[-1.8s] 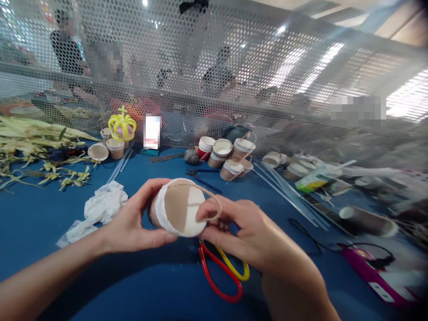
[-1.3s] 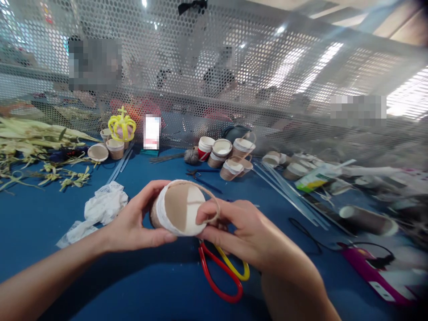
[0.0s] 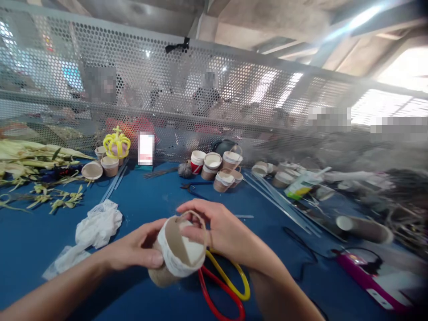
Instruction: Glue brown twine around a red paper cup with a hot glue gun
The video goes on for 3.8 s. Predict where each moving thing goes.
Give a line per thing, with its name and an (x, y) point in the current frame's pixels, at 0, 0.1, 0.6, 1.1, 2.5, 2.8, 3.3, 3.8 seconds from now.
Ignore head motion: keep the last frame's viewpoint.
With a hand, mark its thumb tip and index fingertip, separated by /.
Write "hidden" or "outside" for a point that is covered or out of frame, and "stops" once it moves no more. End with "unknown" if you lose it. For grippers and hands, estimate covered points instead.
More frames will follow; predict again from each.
twine-wrapped cup basket with white trim and handle: (177, 251) (174, 238) (163, 214) (164, 215) (172, 226) (173, 228) (191, 226) (228, 186)
left hand: (161, 260)/(186, 224) (162, 250)/(180, 217) (169, 232)/(163, 205) (173, 239)/(167, 205) (176, 249)/(172, 214) (174, 249)/(172, 216) (168, 231)/(166, 212) (165, 226)/(165, 212)
right hand: (182, 226)/(179, 215) (190, 211)/(186, 203) (174, 219)/(176, 206) (166, 220)/(170, 205) (189, 209)/(184, 202) (190, 210)/(186, 212) (205, 203)/(202, 206) (239, 173)/(240, 177)

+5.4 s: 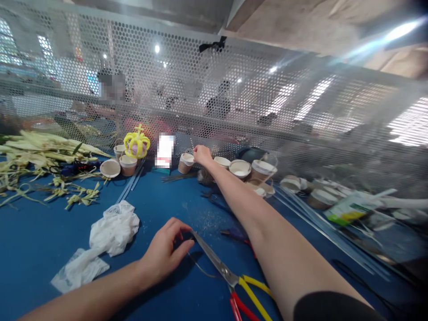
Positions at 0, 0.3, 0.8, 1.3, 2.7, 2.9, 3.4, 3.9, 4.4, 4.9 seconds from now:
red paper cup with gold print: (220, 170) (220, 170) (219, 170) (219, 168) (217, 304) outside (169, 266) (167, 271) stops
short loose piece of twine: (200, 268) (200, 268) (200, 268) (200, 268) hidden hidden (187, 256) (201, 239) (188, 235) (175, 232)
left hand: (191, 240)/(194, 234) (191, 241)/(194, 235) (190, 242)/(193, 237) (191, 244)/(194, 238) (225, 318)/(230, 253) outside (172, 274)/(164, 265) (178, 266)/(171, 239) (177, 270)/(174, 236) (163, 235)/(165, 230)

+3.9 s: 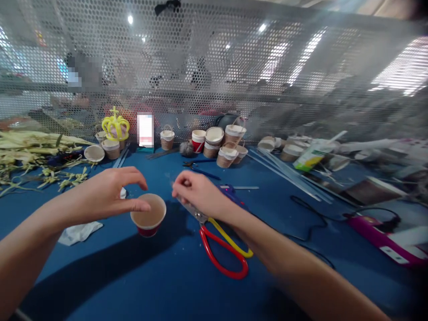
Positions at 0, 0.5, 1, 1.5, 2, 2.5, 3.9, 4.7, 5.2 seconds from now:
red paper cup with gold print: (148, 216) (148, 216) (148, 216) (148, 216) (148, 216) (148, 216) (157, 213) (165, 209) (166, 216)
gray-brown ball of twine: (187, 149) (187, 149) (187, 149) (185, 149) (172, 150) (170, 168) (156, 167) stops
short loose piece of twine: (175, 192) (167, 193) (159, 193) (143, 192) stops
left hand: (148, 204)/(146, 191) (151, 209)/(152, 192) (149, 197)/(151, 194) (147, 197)/(150, 200) (162, 168)/(158, 142) (169, 181)/(176, 155) (154, 214)/(150, 220) (157, 196)/(153, 204) (162, 228)/(163, 223)
right hand: (177, 187)/(177, 192) (169, 180)/(168, 182) (184, 145)/(185, 141) (181, 149)/(183, 145) (173, 140)/(169, 154) (175, 177)/(181, 167) (185, 198)/(184, 201) (185, 206)/(180, 207) (182, 209)/(180, 203)

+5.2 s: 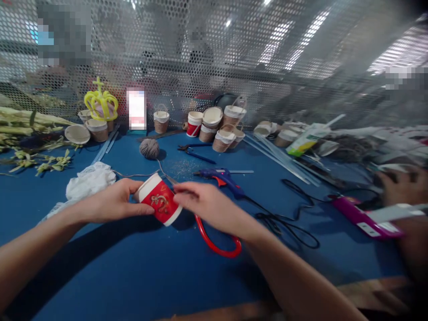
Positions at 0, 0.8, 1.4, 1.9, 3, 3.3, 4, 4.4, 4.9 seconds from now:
red paper cup with gold print: (160, 200) (158, 200) (152, 190) stops
blue hot glue gun: (223, 179) (227, 143) (216, 199) (212, 205) (213, 203) stops
left hand: (156, 211)/(157, 207) (154, 207)/(157, 206) (151, 186)/(154, 190) (150, 185)/(154, 187) (150, 185)/(153, 187) (150, 185)/(154, 187) (148, 188)/(148, 191) stops
right hand: (178, 192)/(175, 186) (218, 161)/(217, 161) (199, 212)/(199, 220) (197, 214)/(216, 228) (197, 211)/(220, 228) (197, 212)/(219, 229) (198, 211)/(216, 226) (199, 211)/(216, 223) (200, 208)/(212, 222)

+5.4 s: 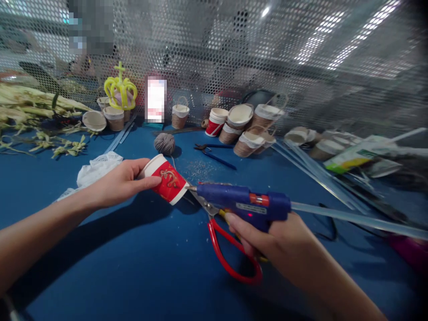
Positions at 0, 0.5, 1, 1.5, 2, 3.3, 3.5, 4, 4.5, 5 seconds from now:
red paper cup with gold print: (167, 179) (167, 172) (167, 170) (166, 171) (167, 171) (166, 168) stops
blue hot glue gun: (239, 202) (259, 189) (261, 186) (253, 192) (256, 187) (259, 186) (260, 182) (257, 188) (245, 201) (259, 182)
left hand: (163, 178)/(164, 178) (161, 172)/(163, 170) (161, 171)/(162, 170) (160, 167)/(162, 166) (161, 170)/(163, 168) (157, 169)/(158, 166) (157, 171)/(159, 168) (158, 170)/(160, 169) (157, 166)/(160, 165) (158, 172)/(156, 172)

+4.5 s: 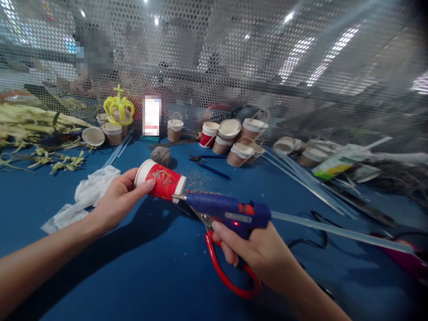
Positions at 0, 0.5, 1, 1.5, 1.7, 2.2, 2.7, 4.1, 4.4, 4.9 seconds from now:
red paper cup with gold print: (161, 182) (163, 180) (160, 177) (156, 201) (153, 199) (152, 196) (147, 189) (162, 229) stops
blue hot glue gun: (231, 211) (241, 194) (241, 189) (236, 181) (243, 186) (237, 193) (239, 200) stops
left hand: (154, 179)/(156, 179) (154, 185)/(153, 185) (151, 179)/(149, 179) (150, 190)/(143, 197) (150, 193)/(149, 193) (147, 191)/(143, 195) (144, 187)/(139, 191) (175, 210)/(172, 216) (166, 208)/(161, 216) (147, 233)/(145, 243)
right hand: (212, 221)/(226, 255) (221, 206)/(225, 230) (225, 198)/(223, 210) (231, 185)/(239, 195) (241, 187)/(248, 205) (234, 193)/(241, 195) (187, 211)/(186, 214) (185, 221)/(182, 224) (187, 221)/(187, 224) (187, 236)/(187, 243)

